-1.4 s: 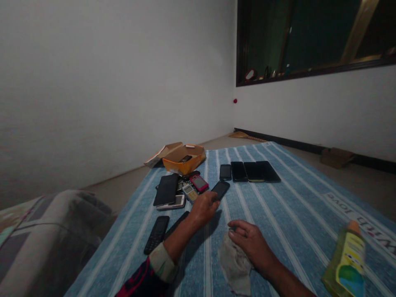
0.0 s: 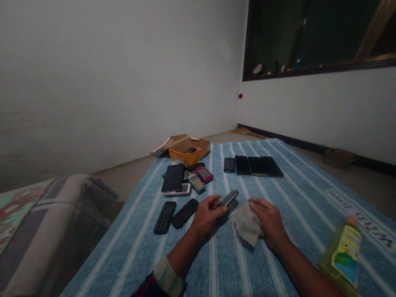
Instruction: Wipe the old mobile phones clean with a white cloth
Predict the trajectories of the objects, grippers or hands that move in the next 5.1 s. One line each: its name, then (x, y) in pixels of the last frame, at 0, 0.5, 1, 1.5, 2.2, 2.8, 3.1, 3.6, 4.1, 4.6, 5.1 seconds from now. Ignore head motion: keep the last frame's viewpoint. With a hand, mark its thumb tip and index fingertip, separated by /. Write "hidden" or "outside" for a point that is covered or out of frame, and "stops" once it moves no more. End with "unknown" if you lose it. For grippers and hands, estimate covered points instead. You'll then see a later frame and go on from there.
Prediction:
dark gray rounded phone: (226, 201) (232, 221) (232, 223) (236, 220) (229, 224) (228, 224) (229, 222) (230, 221) (232, 217) stops
white cloth: (247, 223) (236, 213) (232, 212) (219, 224) (231, 211) (229, 211) (230, 216) (234, 214) (220, 222) (216, 223) (215, 224)
left hand: (227, 209)/(222, 199) (231, 234)/(227, 205) (225, 241)/(221, 213) (226, 239)/(216, 212) (222, 238)/(218, 210) (221, 237)/(218, 211) (221, 238)/(218, 211) (220, 237)/(218, 211) (219, 235)/(217, 211) stops
right hand: (248, 202)/(247, 202) (237, 220)/(233, 210) (238, 220)/(231, 215) (227, 238)/(216, 231) (236, 221)/(229, 212) (234, 223)/(227, 213) (235, 229)/(228, 217) (238, 223)/(232, 212) (230, 234)/(219, 223) (225, 234)/(214, 226) (216, 234)/(212, 229)

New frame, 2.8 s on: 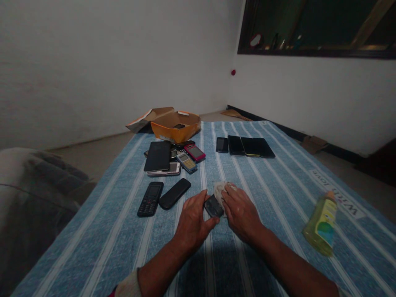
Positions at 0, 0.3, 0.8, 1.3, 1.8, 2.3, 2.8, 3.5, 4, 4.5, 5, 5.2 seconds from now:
dark gray rounded phone: (217, 204) (218, 202) (219, 201) (222, 197) (220, 197) (220, 197) (215, 203) (220, 197) (217, 202) (216, 204) (222, 197) (223, 196)
white cloth: (221, 191) (222, 196) (226, 194) (212, 202) (208, 204) (207, 204) (213, 193) (208, 203) (219, 187) (213, 193) (212, 201) (211, 204)
right hand: (227, 203)/(219, 193) (226, 209)/(219, 197) (230, 203)/(224, 193) (222, 214)/(211, 204) (218, 214)/(206, 206) (208, 215)/(203, 209) (219, 203)/(211, 196) (207, 215)/(201, 206) (226, 196)/(217, 189) (219, 201)/(212, 195) (219, 211)/(211, 204) (219, 214)/(209, 206)

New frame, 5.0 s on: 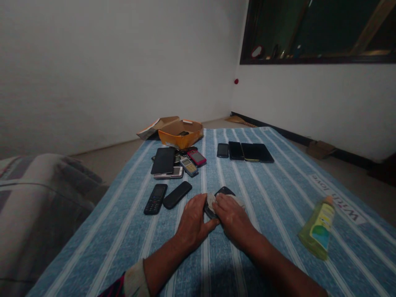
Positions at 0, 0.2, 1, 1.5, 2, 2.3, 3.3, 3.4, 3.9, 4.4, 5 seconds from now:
white cloth: (212, 203) (211, 205) (219, 197) (211, 202) (209, 207) (209, 206) (212, 198) (210, 201) (215, 199) (214, 198) (208, 206)
right hand: (219, 212)/(211, 206) (218, 215)/(209, 208) (230, 203)/(219, 194) (213, 216)/(204, 209) (212, 219)/(204, 211) (212, 216)/(204, 210) (220, 207)/(210, 201) (218, 211)/(207, 204) (225, 208)/(214, 200) (227, 207)/(215, 198) (221, 214)/(207, 206)

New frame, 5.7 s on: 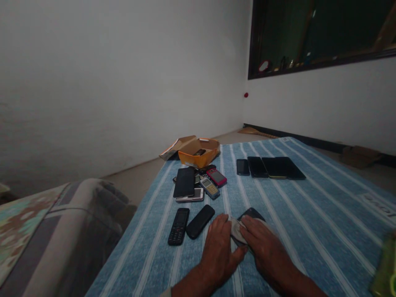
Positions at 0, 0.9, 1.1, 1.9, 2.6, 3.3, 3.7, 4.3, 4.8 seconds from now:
white cloth: (238, 230) (237, 229) (238, 229) (239, 228) (243, 230) (237, 236) (237, 240) (244, 246) (245, 261)
left hand: (240, 248)/(233, 224) (239, 245)/(234, 223) (239, 244)/(235, 225) (240, 243)/(236, 224) (239, 246)/(235, 225) (237, 247)/(235, 225) (235, 248)/(234, 225) (246, 246)/(244, 228) (249, 253)/(248, 242)
right hand: (255, 240)/(238, 230) (252, 240)/(237, 228) (253, 241)/(237, 227) (250, 239)/(236, 228) (256, 237)/(243, 225) (248, 247)/(233, 235) (247, 252)/(229, 247) (254, 239)/(242, 237) (252, 250)/(235, 240)

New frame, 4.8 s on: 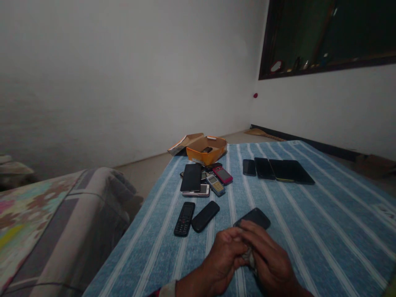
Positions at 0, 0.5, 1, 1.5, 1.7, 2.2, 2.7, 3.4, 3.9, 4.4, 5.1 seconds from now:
white cloth: (249, 257) (246, 236) (252, 237) (242, 243) (242, 245) (244, 225) (240, 233) (243, 227) (243, 226) (249, 223) (244, 232)
left hand: (253, 250)/(253, 240) (247, 238)/(243, 230) (249, 240)/(252, 236) (245, 243)/(241, 245) (243, 243)/(237, 247) (242, 238)/(245, 240) (233, 236)/(238, 225) (239, 245)/(241, 223) (241, 246)/(241, 223) (240, 247)/(243, 227) (241, 246)/(243, 227)
right hand: (256, 246)/(240, 235) (244, 240)/(240, 225) (255, 233)/(248, 225) (249, 248)/(237, 242) (250, 249)/(236, 245) (259, 233)/(246, 227) (254, 249)/(237, 238) (252, 241)/(238, 228) (259, 238)/(243, 220) (263, 237)/(246, 228) (255, 243)/(242, 238)

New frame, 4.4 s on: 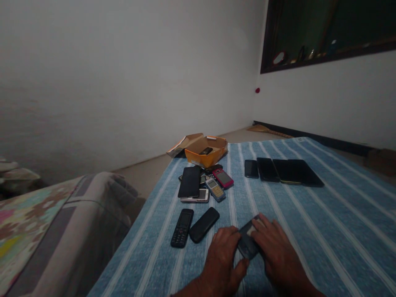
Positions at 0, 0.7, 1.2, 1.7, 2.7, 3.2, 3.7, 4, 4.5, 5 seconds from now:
white cloth: (251, 232) (246, 243) (246, 242) (245, 241) (247, 242) (252, 237) (248, 238) (253, 234) (250, 237) (252, 238)
right hand: (267, 248)/(249, 238) (258, 255)/(244, 250) (257, 254)/(243, 250) (256, 254)/(244, 252) (259, 255)/(244, 250) (267, 247)/(247, 226) (259, 251)/(246, 244) (266, 246)/(250, 240) stops

